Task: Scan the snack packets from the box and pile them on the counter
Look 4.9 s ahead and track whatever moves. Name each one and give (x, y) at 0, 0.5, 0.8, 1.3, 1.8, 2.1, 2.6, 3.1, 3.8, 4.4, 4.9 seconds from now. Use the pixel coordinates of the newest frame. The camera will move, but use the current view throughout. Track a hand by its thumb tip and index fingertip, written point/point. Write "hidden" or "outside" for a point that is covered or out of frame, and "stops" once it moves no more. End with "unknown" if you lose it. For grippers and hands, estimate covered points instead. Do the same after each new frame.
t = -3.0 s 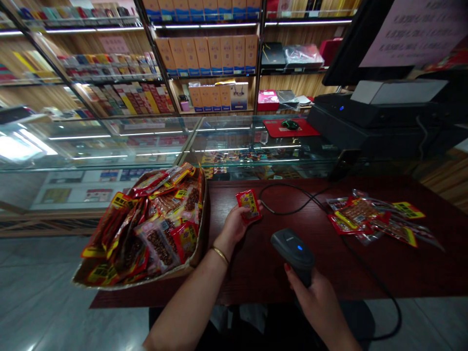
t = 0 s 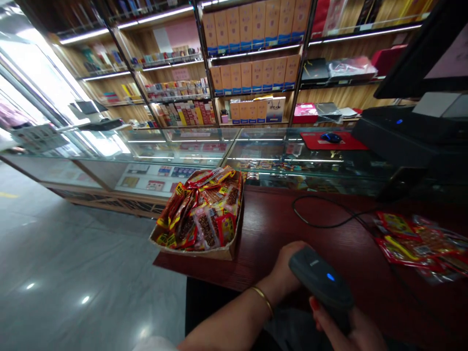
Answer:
handheld barcode scanner: hidden hidden hidden (337, 278) (349, 276) (345, 270) (339, 272) (339, 270) (343, 273) (341, 273) (348, 280)
small red snack packet: (226, 227) (226, 227) (226, 227) (226, 221) (295, 209) (284, 207) (285, 208) (286, 210) (286, 210) (287, 211) (299, 212)
left hand: (315, 265)/(316, 259) (315, 265)/(315, 259) (290, 272)/(301, 274) (225, 230)/(219, 230) (297, 209)/(292, 202) (286, 209)/(283, 199) (286, 209)/(283, 201) (288, 211)/(285, 203) (288, 211)/(285, 203) (288, 212)/(286, 203) (298, 211)/(296, 205)

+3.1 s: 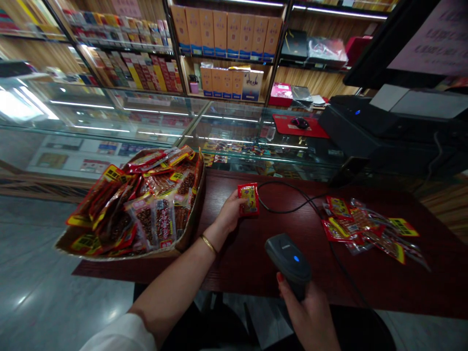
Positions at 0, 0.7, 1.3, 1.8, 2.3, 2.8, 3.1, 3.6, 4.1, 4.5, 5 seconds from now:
handheld barcode scanner: (289, 259) (293, 260) (291, 260) (296, 267) (293, 253) (301, 260) (314, 268) (346, 282) (345, 280) (286, 250) (288, 251)
small red snack packet: (249, 199) (249, 199) (249, 200) (259, 203) (261, 204) (258, 208) (301, 218) (351, 222) (369, 220) stops
clear packet of brown snack: (164, 221) (164, 221) (164, 221) (164, 221) (164, 221) (164, 221) (164, 221) (164, 221) (164, 221) (165, 223) (183, 211)
left hand: (249, 201)/(248, 191) (250, 200)/(249, 192) (250, 202)/(249, 191) (258, 202)/(258, 194) (260, 205)/(262, 196) (261, 205)/(261, 199) (309, 218)/(305, 210) (359, 237)/(360, 212) (311, 211)/(318, 201) (159, 216)/(143, 210) (175, 207)/(168, 210)
right hand: (280, 277)/(280, 281) (282, 277)/(282, 274) (281, 279)/(281, 272) (282, 285)/(281, 280) (282, 267)/(283, 268) (292, 273)/(290, 274) (308, 283)/(303, 274) (340, 293)/(330, 289) (322, 288)/(315, 285) (272, 265)/(270, 260) (275, 265)/(275, 263)

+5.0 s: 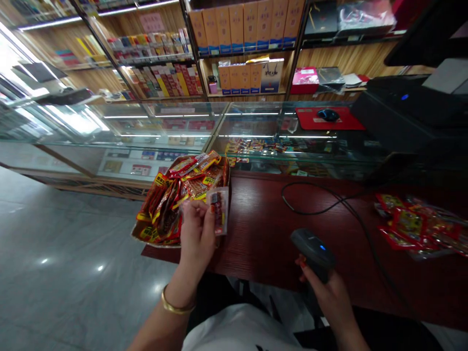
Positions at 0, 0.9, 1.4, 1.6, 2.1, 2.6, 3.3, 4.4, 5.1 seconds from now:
handheld barcode scanner: (314, 251) (301, 257) (301, 261) (301, 261) (323, 269) (355, 285) (311, 263) (308, 266) (289, 275)
clear packet of brown snack: (217, 211) (261, 231) (261, 231) (260, 231) (296, 232) (389, 229) stops
clear packet of brown snack: (194, 219) (194, 219) (194, 219) (194, 219) (194, 219) (194, 219) (197, 220) (249, 225) (252, 225)
left hand: (213, 209)/(207, 211) (264, 236)/(268, 222) (261, 238)/(268, 223) (261, 237)/(269, 224) (297, 235)/(301, 222) (357, 236)/(362, 226) (200, 222)/(191, 223) (251, 216)/(257, 220) (250, 215)/(263, 217)
right hand: (301, 262)/(300, 260) (295, 273)/(292, 266) (297, 275)/(295, 269) (298, 276)/(296, 270) (317, 284)/(314, 273) (340, 299)/(339, 290) (301, 281)/(299, 271) (301, 282)/(297, 270) (292, 291)/(283, 277)

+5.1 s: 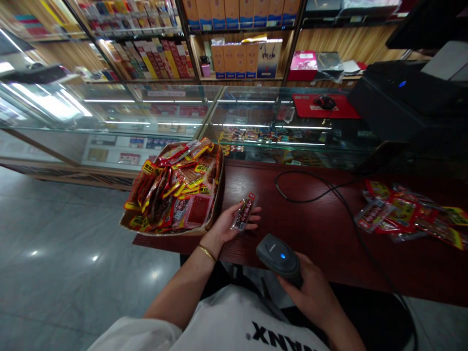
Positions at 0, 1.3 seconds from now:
handheld barcode scanner: (279, 258) (320, 268)
clear packet of brown snack: (244, 213) (352, 196)
left hand: (242, 203)/(256, 205) (322, 203)/(321, 198)
right hand: (281, 273)/(273, 261) (314, 282)/(310, 269)

